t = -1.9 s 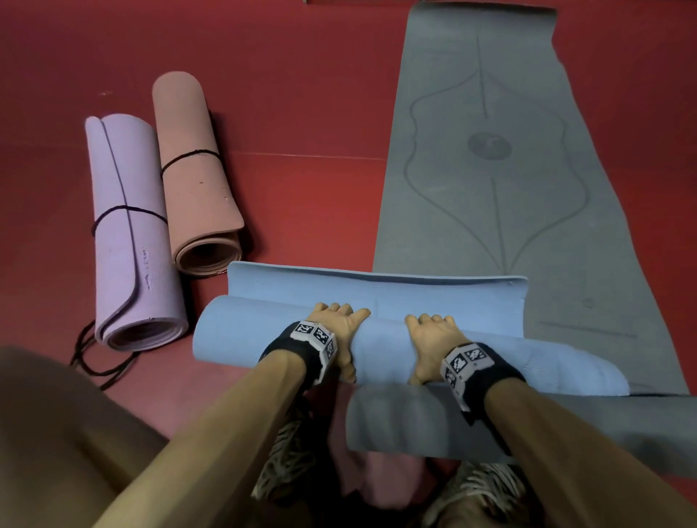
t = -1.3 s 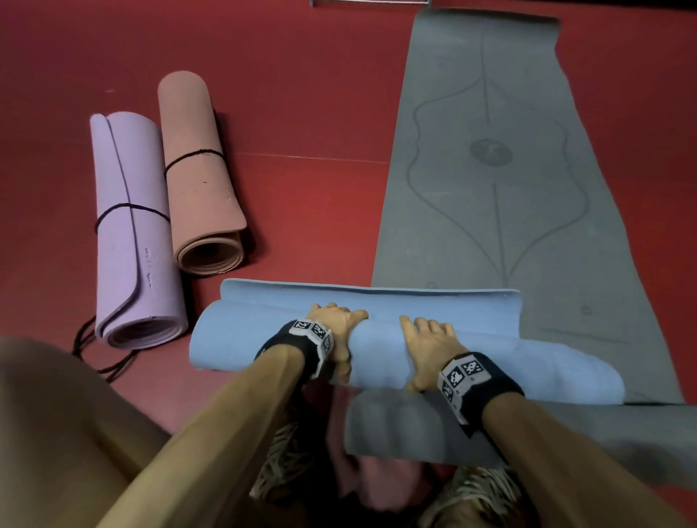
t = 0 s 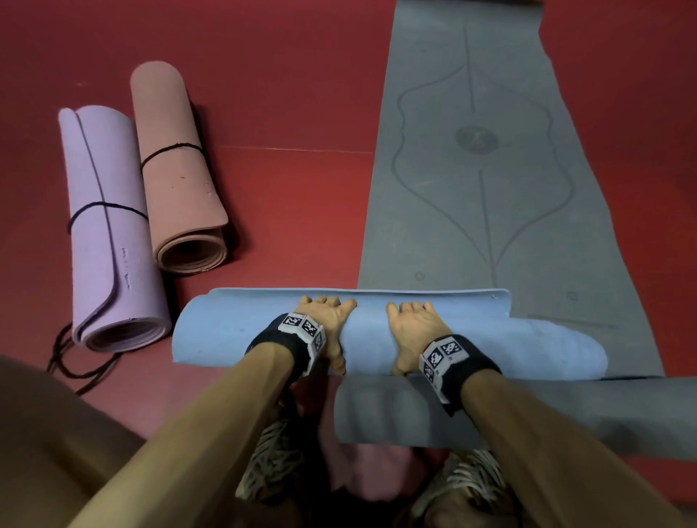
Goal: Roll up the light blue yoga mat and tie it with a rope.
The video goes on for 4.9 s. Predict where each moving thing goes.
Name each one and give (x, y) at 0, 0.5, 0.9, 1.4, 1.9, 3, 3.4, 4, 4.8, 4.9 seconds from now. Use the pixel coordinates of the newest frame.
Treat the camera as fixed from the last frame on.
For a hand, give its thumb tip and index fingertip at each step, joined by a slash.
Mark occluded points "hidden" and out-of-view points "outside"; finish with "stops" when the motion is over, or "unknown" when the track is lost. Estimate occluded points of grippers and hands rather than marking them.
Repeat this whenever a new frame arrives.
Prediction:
light blue yoga mat: (372, 335) (370, 341) (370, 326) (364, 322) (334, 305) (139, 54) (170, 64) (248, 161) (32, 4) outside
left hand: (339, 372)/(349, 312) (342, 377)/(353, 315) (348, 351)/(355, 299) (278, 305)/(234, 309) (247, 270)/(251, 314) unknown
right hand: (399, 371)/(395, 319) (394, 377)/(391, 316) (382, 356)/(379, 311) (382, 346)/(379, 319) (359, 312)/(378, 298) unknown

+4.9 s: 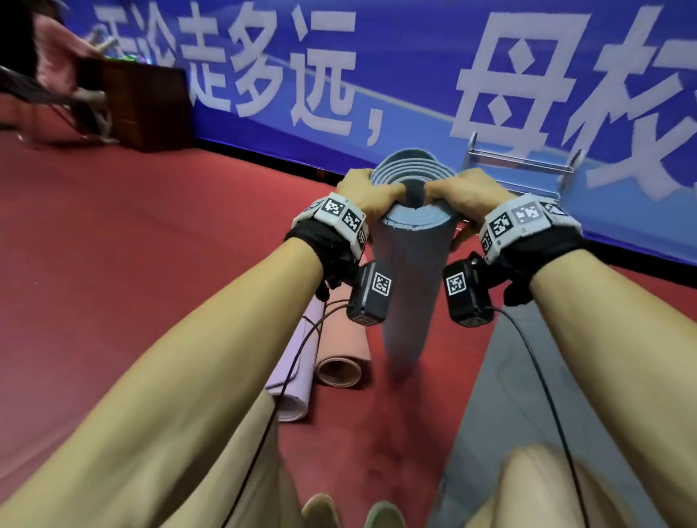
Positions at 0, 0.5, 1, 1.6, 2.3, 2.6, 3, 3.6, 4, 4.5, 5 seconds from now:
light blue yoga mat: (412, 261) (328, 218) (299, 295) (295, 309) (302, 292) (316, 281) (336, 253) (343, 262) (359, 356) (362, 362) (361, 363)
black rope loop: (240, 404) (240, 404) (240, 404) (243, 403) (273, 319) (311, 239) (361, 168) (378, 115) (385, 193) (375, 224) (390, 242)
left hand: (407, 191)/(394, 191) (315, 227)/(311, 209) (243, 358)/(247, 357) (230, 415)/(221, 414) (284, 294)/(278, 294) (309, 246)/(307, 243) (350, 191)/(350, 180) (371, 127)/(369, 126) (369, 177)/(355, 197) (358, 253)/(340, 292) (351, 245)/(341, 277)
right hand: (418, 201)/(429, 204) (342, 227)/(339, 208) (319, 340)/(307, 311) (316, 356)/(305, 327) (323, 310)/(316, 282) (334, 274)/(332, 250) (365, 188)/(369, 187) (382, 143)/(385, 136) (402, 216)/(407, 224) (420, 197)/(420, 216) (441, 197)/(422, 216)

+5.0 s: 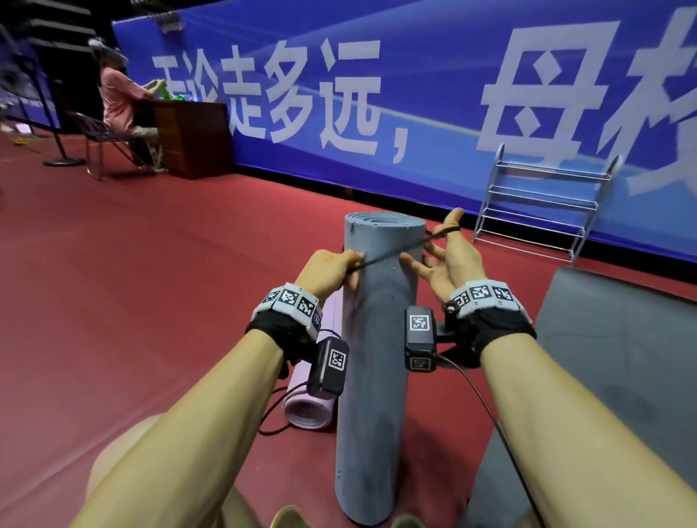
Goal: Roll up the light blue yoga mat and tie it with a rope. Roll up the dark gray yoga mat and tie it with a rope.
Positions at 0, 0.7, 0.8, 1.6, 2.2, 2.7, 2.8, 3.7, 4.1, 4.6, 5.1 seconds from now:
light blue yoga mat: (376, 365) (383, 369) (383, 367) (390, 354) (437, 312) (425, 352) (419, 360) stops
dark gray yoga mat: (615, 348) (615, 348) (615, 348) (615, 348) (615, 348) (615, 348) (615, 348) (615, 348) (615, 348) (675, 478) (686, 499)
black rope loop: (401, 250) (390, 288) (391, 288) (382, 393) (432, 341) (429, 316) (421, 327) (417, 331) stops
left hand: (365, 254)/(356, 284) (352, 256)/(347, 265) (353, 259)/(349, 268) (353, 378)/(345, 391) (395, 350)/(395, 359) (425, 355)/(417, 359) (420, 362)/(412, 365) (481, 370)/(477, 372) (527, 427)/(525, 427) outside outside
right hand: (449, 208)/(431, 226) (436, 256)/(434, 253) (438, 257)/(436, 255) (426, 388)/(423, 391) (452, 375)/(446, 357) (434, 359)/(434, 356) (429, 370)/(432, 364) (499, 383)/(492, 377) (578, 431)/(562, 424) outside outside

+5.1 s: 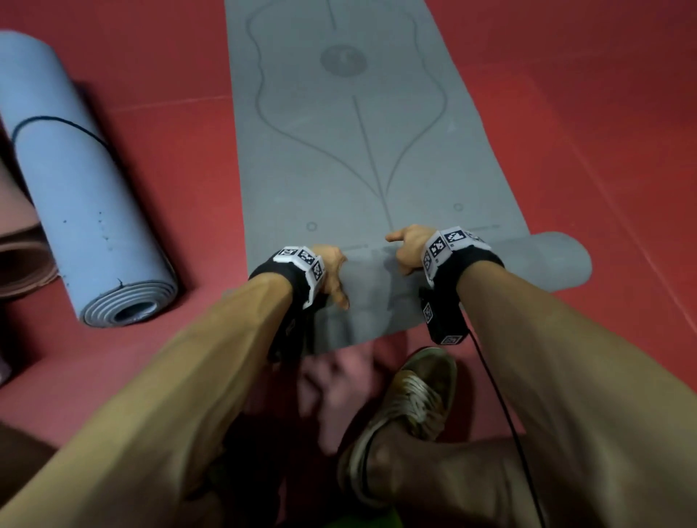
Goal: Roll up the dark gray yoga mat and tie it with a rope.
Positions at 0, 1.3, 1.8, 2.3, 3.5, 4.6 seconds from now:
dark gray yoga mat: (365, 158) (328, 149) (328, 153) (334, 162) (331, 175) (332, 173)
left hand: (341, 309)/(344, 287) (323, 325)/(309, 298) (321, 347)/(310, 308) (313, 355)/(307, 337) (302, 344)/(306, 324) (302, 356)/(302, 341)
right hand: (405, 264)/(392, 239) (360, 314)/(362, 281) (372, 347)/(374, 309) (386, 345)/(383, 321) (379, 351)/(381, 341) (376, 348)/(363, 317)

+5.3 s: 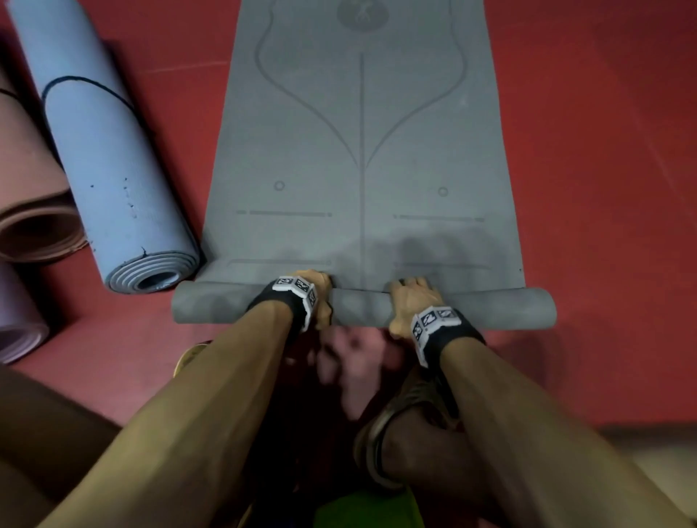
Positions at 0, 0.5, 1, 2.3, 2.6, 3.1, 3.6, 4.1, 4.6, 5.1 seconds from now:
dark gray yoga mat: (363, 163) (361, 162) (363, 147) (362, 135) (361, 138) (362, 135) (363, 140) stops
left hand: (321, 312)/(320, 296) (317, 318)/(312, 283) (313, 309)/(313, 288) (308, 316)/(310, 277) (311, 306)/(313, 281) (310, 316)/(313, 276) (309, 306)/(312, 288) (313, 320)/(314, 283) stops
right hand: (397, 327)/(391, 299) (408, 321)/(400, 316) (399, 311)/(394, 281) (414, 308)/(397, 299) (401, 310)/(394, 280) (410, 308)/(395, 296) (403, 317)/(394, 284) (413, 326)/(394, 308) (403, 314)/(388, 296) (404, 325)/(389, 289)

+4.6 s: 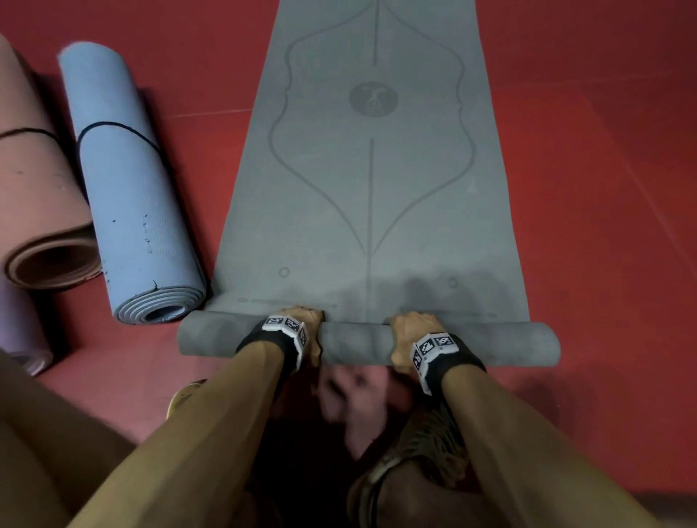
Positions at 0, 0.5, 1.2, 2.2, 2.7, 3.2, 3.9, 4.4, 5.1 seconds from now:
dark gray yoga mat: (370, 191) (371, 193) (372, 191) (372, 200) stops
left hand: (315, 358)/(317, 324) (316, 353)/(320, 324) (319, 365)/(322, 321) (307, 352)/(308, 330) (318, 366)/(319, 318) (312, 349)/(316, 323) (312, 354)/(318, 324) (317, 378)/(320, 322) (317, 367)/(321, 319)
right hand: (403, 358)/(390, 339) (404, 370)/(391, 331) (404, 379)/(387, 344) (392, 367)/(387, 326) (399, 373)/(385, 351) (386, 364)/(383, 329) (380, 383)/(379, 332) (391, 379)/(389, 351) (389, 374)/(380, 336)

